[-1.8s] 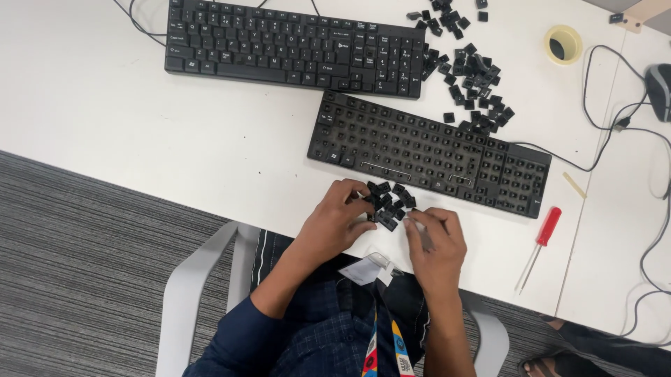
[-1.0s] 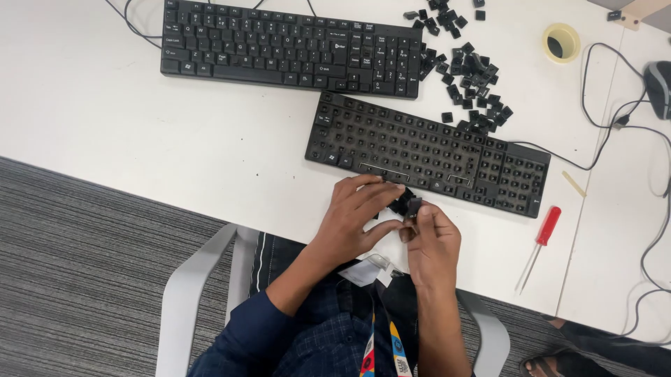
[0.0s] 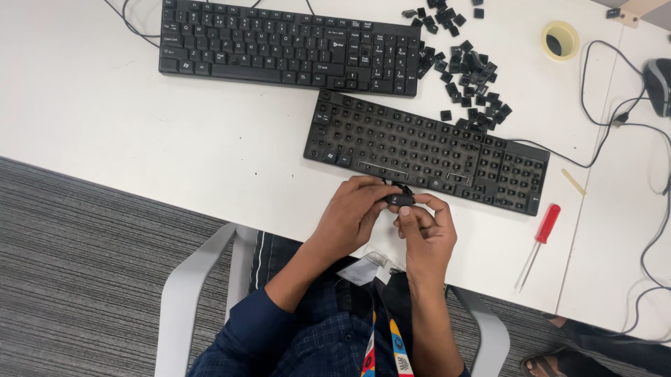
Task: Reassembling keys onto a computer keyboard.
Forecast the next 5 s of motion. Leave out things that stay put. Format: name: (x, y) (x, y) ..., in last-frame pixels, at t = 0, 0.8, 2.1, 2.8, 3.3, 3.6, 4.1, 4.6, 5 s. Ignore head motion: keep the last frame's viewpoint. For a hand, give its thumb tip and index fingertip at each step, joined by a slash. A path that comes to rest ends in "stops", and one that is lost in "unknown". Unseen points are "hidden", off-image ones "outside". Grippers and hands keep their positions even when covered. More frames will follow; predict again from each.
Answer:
wide black keycap: (399, 200) (396, 203) (397, 202) (428, 208) (526, 201) (521, 198) (529, 193) stops
left hand: (383, 205)/(395, 189) (389, 211)/(391, 190) (388, 210)/(390, 190) (392, 209)/(389, 175) (411, 206)/(415, 183) (483, 204)/(492, 187) (512, 195)/(512, 187) (513, 195)/(510, 193) (512, 193)/(508, 194)
right hand: (403, 208)/(413, 198) (396, 210)/(406, 193) (397, 209)/(406, 193) (427, 215)/(434, 200) (520, 210)/(533, 193) (517, 207)/(530, 189) (520, 201)/(533, 181) (528, 198)/(534, 183) (527, 197)/(533, 182)

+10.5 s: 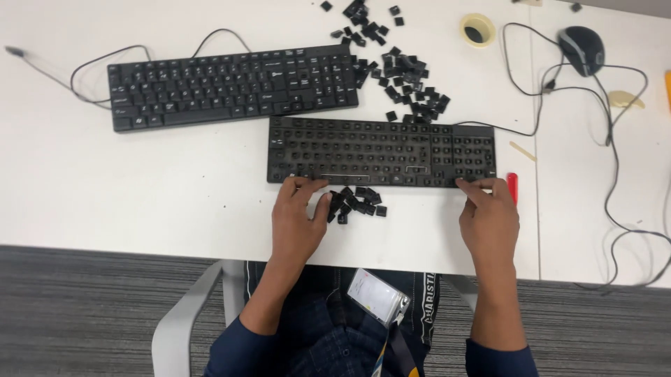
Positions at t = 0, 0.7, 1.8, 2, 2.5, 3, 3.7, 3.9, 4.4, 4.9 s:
left hand: (327, 196)/(325, 181) (326, 232)/(318, 203) (324, 215)/(324, 201) (326, 223)/(320, 201) (331, 222)/(329, 212) (319, 213)/(321, 205) (323, 213)/(320, 203) (347, 243)/(328, 199) (333, 226)/(333, 211) (334, 235)/(328, 207)
right hand: (473, 198)/(460, 182) (354, 226)/(356, 208) (347, 228)/(352, 215) (354, 233)/(359, 220) (351, 235)/(356, 225) (373, 222)/(379, 210) (362, 217)/(370, 198) (348, 226)/(363, 198) (357, 224)/(362, 210) (365, 221)/(366, 206)

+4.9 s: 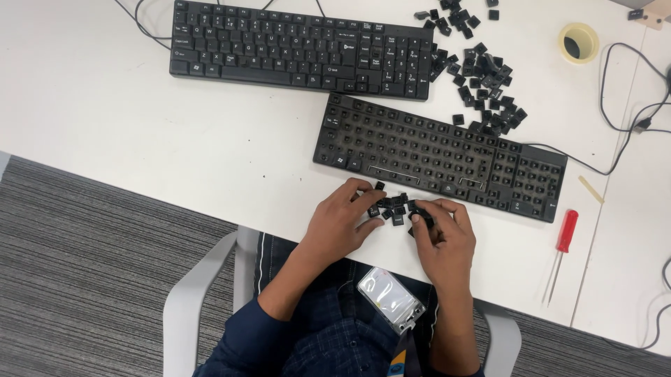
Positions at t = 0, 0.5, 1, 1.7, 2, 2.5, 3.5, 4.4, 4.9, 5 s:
small black keycap: hidden hidden (398, 219) (398, 217) (399, 218) (506, 188) (518, 155) (507, 166) hidden hidden
left hand: (381, 224)/(382, 194) (372, 207)/(380, 196) (360, 209)/(364, 191) (377, 215)/(374, 202) (378, 210)/(373, 199) (377, 206)/(375, 200) (380, 202)/(374, 199) stops
right hand: (415, 217)/(420, 202) (419, 216)/(427, 202) (423, 225)/(426, 214) (393, 225)/(408, 212) (395, 224)/(407, 212) (491, 187)/(508, 182) (520, 161)/(527, 146) (508, 174)/(512, 155) (513, 166)/(511, 167) (514, 174)/(509, 167)

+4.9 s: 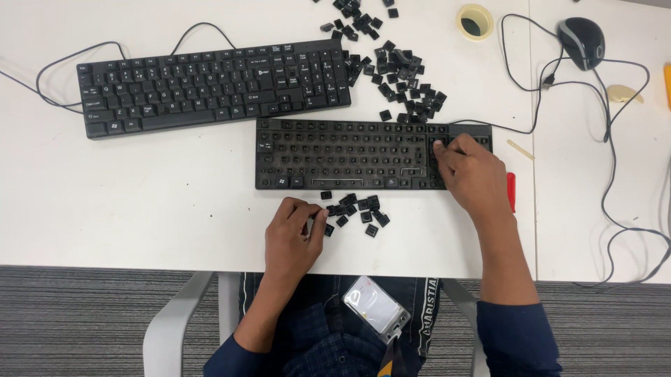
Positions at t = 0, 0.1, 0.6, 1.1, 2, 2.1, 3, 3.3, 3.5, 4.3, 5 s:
right hand: (437, 151)/(436, 151) (440, 157)/(435, 152) (446, 161)/(439, 143) (438, 151)/(440, 146) (443, 150)/(440, 149) (445, 151)/(439, 149) (443, 152)/(423, 151) (432, 152)/(417, 153) (428, 155)/(420, 154) (428, 156)/(415, 143) (446, 162)/(432, 145)

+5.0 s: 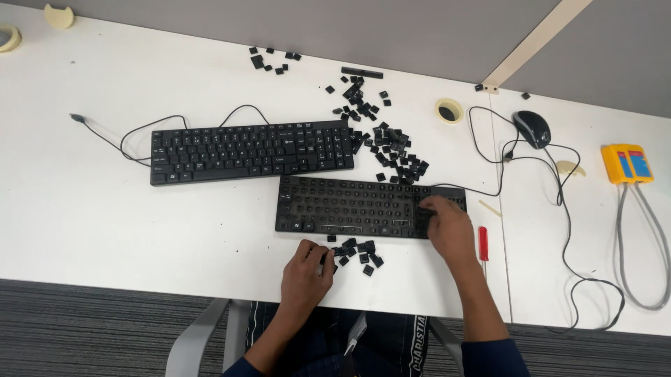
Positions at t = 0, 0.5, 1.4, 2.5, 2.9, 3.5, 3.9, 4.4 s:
left hand: (332, 254)/(327, 255) (332, 250)/(327, 245) (339, 251)/(339, 247) (339, 264)/(329, 243) (356, 265)/(347, 241) (351, 251)/(352, 238) (354, 256)/(353, 238) (356, 258)/(358, 240)
right hand: (437, 217)/(424, 202) (448, 217)/(434, 200) (355, 253)/(351, 238) (401, 259)/(407, 246) (362, 263)/(383, 237) (360, 258)/(365, 241) (370, 252)/(370, 243) (385, 251)/(382, 251)

